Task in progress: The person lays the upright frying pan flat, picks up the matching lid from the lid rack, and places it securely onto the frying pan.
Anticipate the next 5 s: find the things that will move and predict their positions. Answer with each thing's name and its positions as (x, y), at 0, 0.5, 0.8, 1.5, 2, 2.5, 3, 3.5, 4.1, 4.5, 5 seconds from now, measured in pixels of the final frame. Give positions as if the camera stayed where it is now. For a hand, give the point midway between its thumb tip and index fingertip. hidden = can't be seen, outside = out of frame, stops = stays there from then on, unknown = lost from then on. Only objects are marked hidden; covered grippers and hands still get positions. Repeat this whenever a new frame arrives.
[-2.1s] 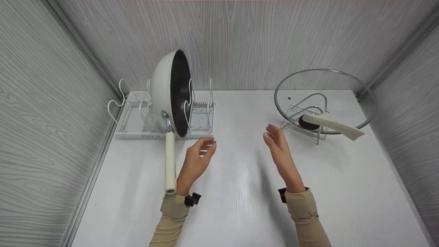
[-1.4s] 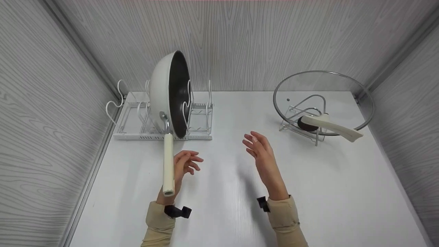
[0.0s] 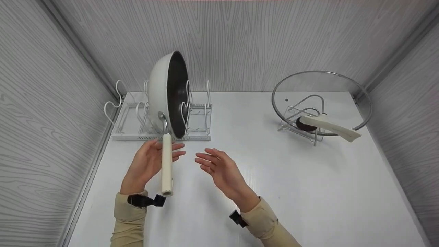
left hand: (164, 135) (166, 132) (168, 130) (172, 130) (171, 132) (170, 134) (171, 136) (171, 138) stops
right hand: (206, 147) (181, 157) (168, 164) (157, 167) (153, 168) (153, 170) (153, 170) (155, 171) (153, 174) (155, 176) (154, 180)

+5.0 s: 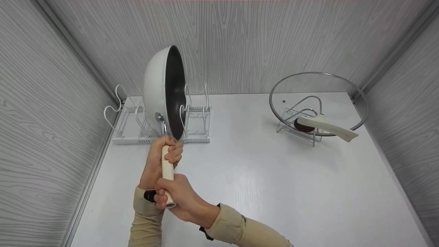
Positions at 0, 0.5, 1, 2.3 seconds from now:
white frying pan with dark interior: (166, 93) (165, 91) (162, 86) (155, 65)
right hand: (153, 182) (152, 185) (151, 188) (154, 197)

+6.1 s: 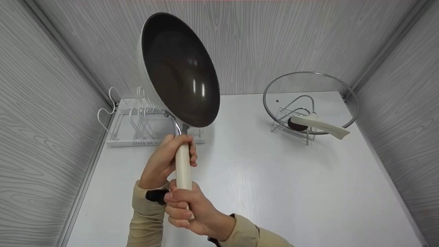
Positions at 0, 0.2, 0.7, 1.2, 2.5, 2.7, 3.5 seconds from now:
white frying pan with dark interior: (179, 73) (179, 74) (177, 76) (179, 80) (183, 88) stops
left hand: (190, 140) (187, 135) (184, 134) (186, 137) (183, 135) stops
right hand: (170, 191) (168, 190) (167, 192) (164, 190) (161, 196) (174, 206) (226, 121)

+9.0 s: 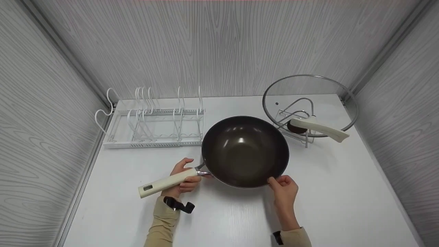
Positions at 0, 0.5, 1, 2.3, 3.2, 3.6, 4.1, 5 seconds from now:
left hand: (200, 166) (193, 167) (193, 164) (196, 182) (220, 147) (242, 133) (263, 123) (284, 127)
right hand: (270, 178) (261, 185) (268, 182) (295, 161) (320, 136) (324, 127) (317, 122) (312, 122)

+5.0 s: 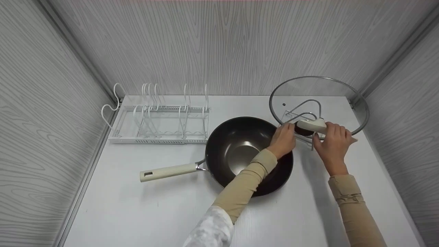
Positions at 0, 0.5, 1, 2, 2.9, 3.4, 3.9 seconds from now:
glass lid with cream handle: (319, 108) (319, 108) (320, 108) (330, 96) (355, 93) (357, 99) (350, 110)
left hand: (290, 128) (292, 125) (292, 126) (301, 122) (304, 123) (288, 132) (272, 148)
right hand: (320, 124) (319, 125) (319, 124) (327, 115) (345, 116) (347, 124) (341, 135)

